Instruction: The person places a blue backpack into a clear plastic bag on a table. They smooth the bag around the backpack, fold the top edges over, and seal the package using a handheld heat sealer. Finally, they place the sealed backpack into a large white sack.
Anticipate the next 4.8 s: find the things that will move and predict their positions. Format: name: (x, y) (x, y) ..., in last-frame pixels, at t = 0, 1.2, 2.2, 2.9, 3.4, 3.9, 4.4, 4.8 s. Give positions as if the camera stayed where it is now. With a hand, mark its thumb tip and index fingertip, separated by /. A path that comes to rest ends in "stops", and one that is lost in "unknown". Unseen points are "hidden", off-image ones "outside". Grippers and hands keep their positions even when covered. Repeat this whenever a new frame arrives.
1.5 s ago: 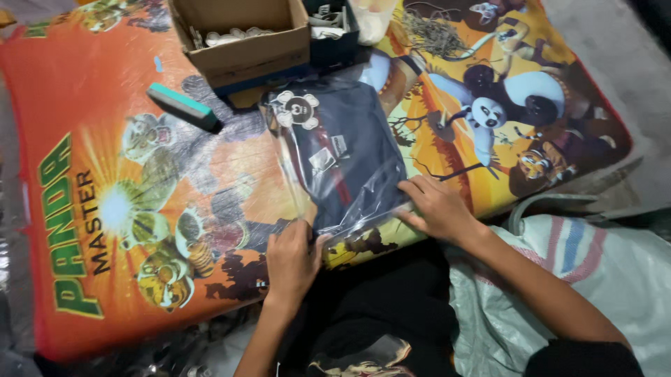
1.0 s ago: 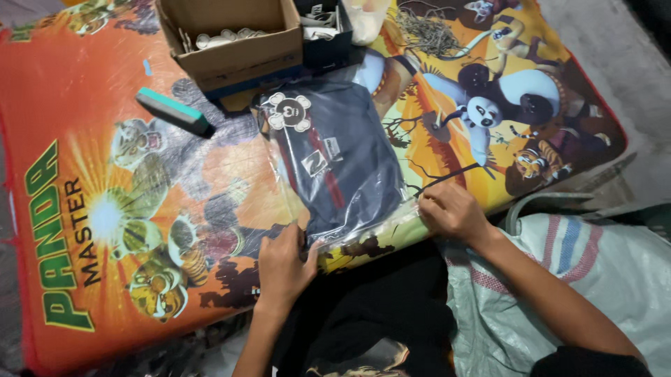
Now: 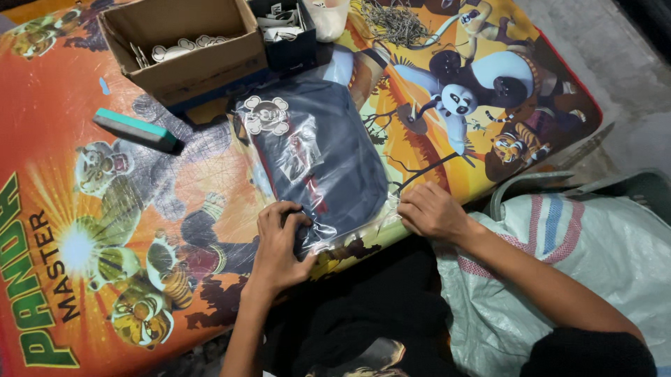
right hand: (399, 212)/(396, 203) (383, 218)/(386, 209) (368, 224)/(371, 217) (356, 226)/(362, 220) (349, 231)/(353, 223) (354, 228)/(355, 221) (353, 230)/(354, 221) (346, 230)/(351, 222)

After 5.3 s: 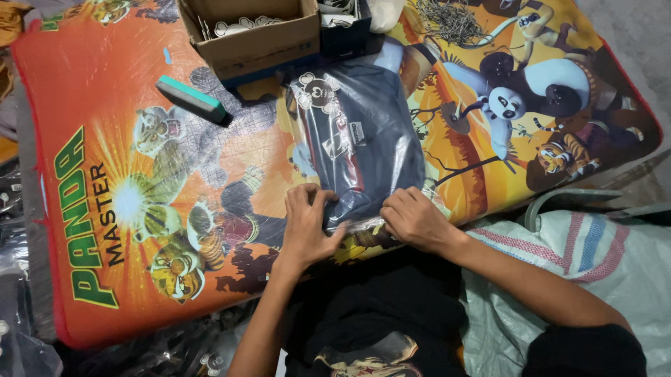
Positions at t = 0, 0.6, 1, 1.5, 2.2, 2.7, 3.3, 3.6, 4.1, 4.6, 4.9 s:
right hand: (383, 218)/(387, 212) (373, 219)/(380, 212) (368, 222)/(377, 211) (365, 220)/(371, 213) (358, 222)/(363, 215) (365, 220)/(370, 214) (361, 222)/(365, 217) (361, 223)/(366, 216) (360, 220)/(365, 214) (363, 222)/(367, 218) (357, 220)/(361, 216)

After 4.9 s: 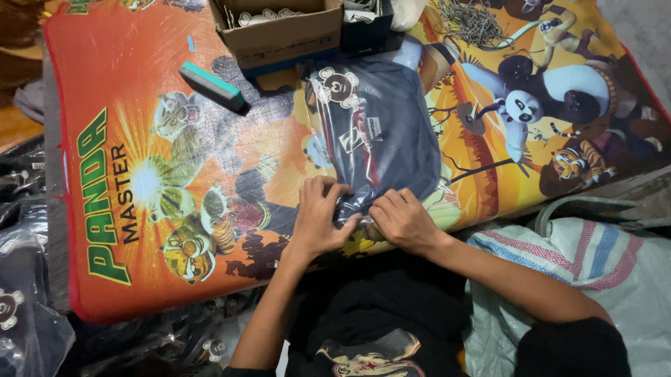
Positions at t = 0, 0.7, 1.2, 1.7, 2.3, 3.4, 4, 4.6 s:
left hand: (360, 219)/(349, 195) (359, 221)/(352, 194) (348, 222)/(348, 192) (349, 225)/(348, 195) (342, 246)/(354, 198) (343, 228)/(344, 207) stops
right hand: (370, 212)/(374, 209) (368, 217)/(370, 213) (361, 219)/(364, 215) (356, 221)/(360, 215) (356, 225)/(360, 218) (348, 224)/(352, 217) stops

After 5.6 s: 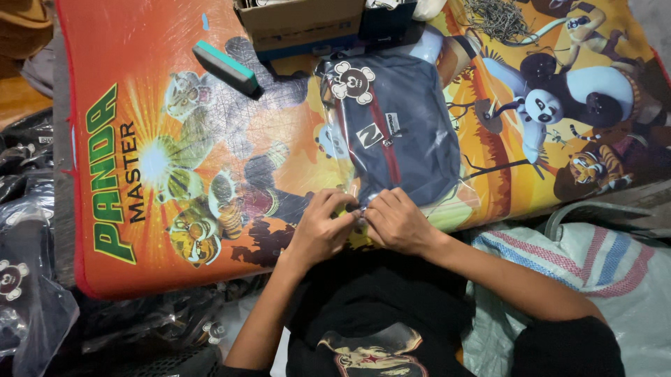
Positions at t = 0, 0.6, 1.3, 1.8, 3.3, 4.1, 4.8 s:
navy bag in clear plastic packaging: (394, 129) (395, 128) (396, 126) (362, 156) (386, 161) (374, 173) (374, 167)
left hand: (356, 216)/(356, 217) (351, 216)/(357, 212) (352, 214)/(356, 213) (349, 217)/(352, 195) (425, 212)/(437, 192) (331, 176)/(324, 162) (353, 163)/(353, 124)
right hand: (363, 219)/(368, 213) (364, 219)/(365, 212) (356, 221)/(361, 214) (389, 100)/(407, 70) (429, 165)/(419, 159) (355, 210)/(362, 144) (342, 210)/(350, 146)

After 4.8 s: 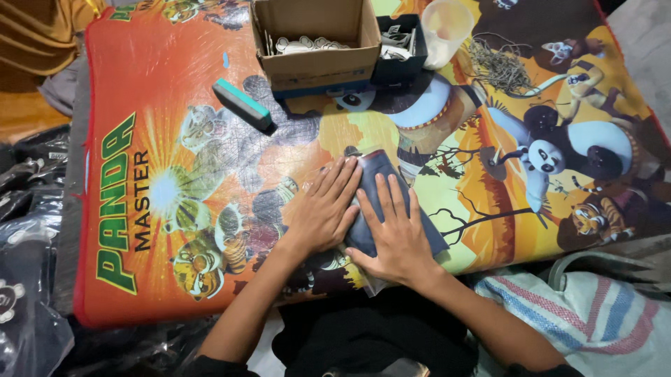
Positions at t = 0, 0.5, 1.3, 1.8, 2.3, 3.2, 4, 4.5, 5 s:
left hand: (359, 206)/(361, 169) (362, 204)/(364, 167) (360, 204)/(365, 170) (372, 192)/(387, 168) (373, 198)/(385, 169) (309, 188)/(306, 185) (307, 192)/(304, 190) stops
right hand: (346, 252)/(357, 191) (348, 247)/(361, 187) (348, 250)/(362, 190) (349, 243)/(366, 202) (359, 228)/(379, 187) (344, 241)/(348, 198) stops

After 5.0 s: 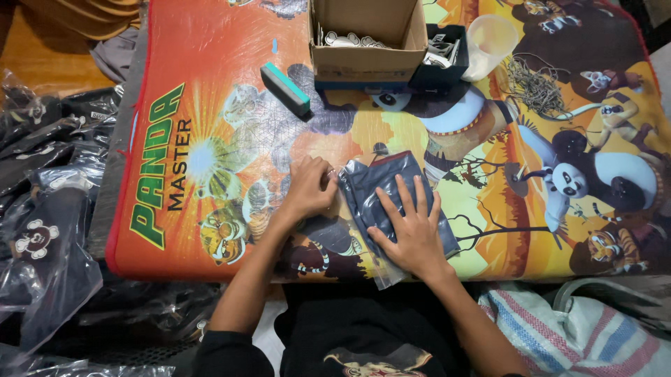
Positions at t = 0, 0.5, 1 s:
navy bag in clear plastic packaging: (395, 212) (386, 226) (266, 284)
left hand: (336, 182)/(329, 180) (353, 218)/(331, 183) (190, 318)/(164, 308)
right hand: (367, 229)/(377, 190) (429, 217)/(426, 199) (356, 245)/(349, 237)

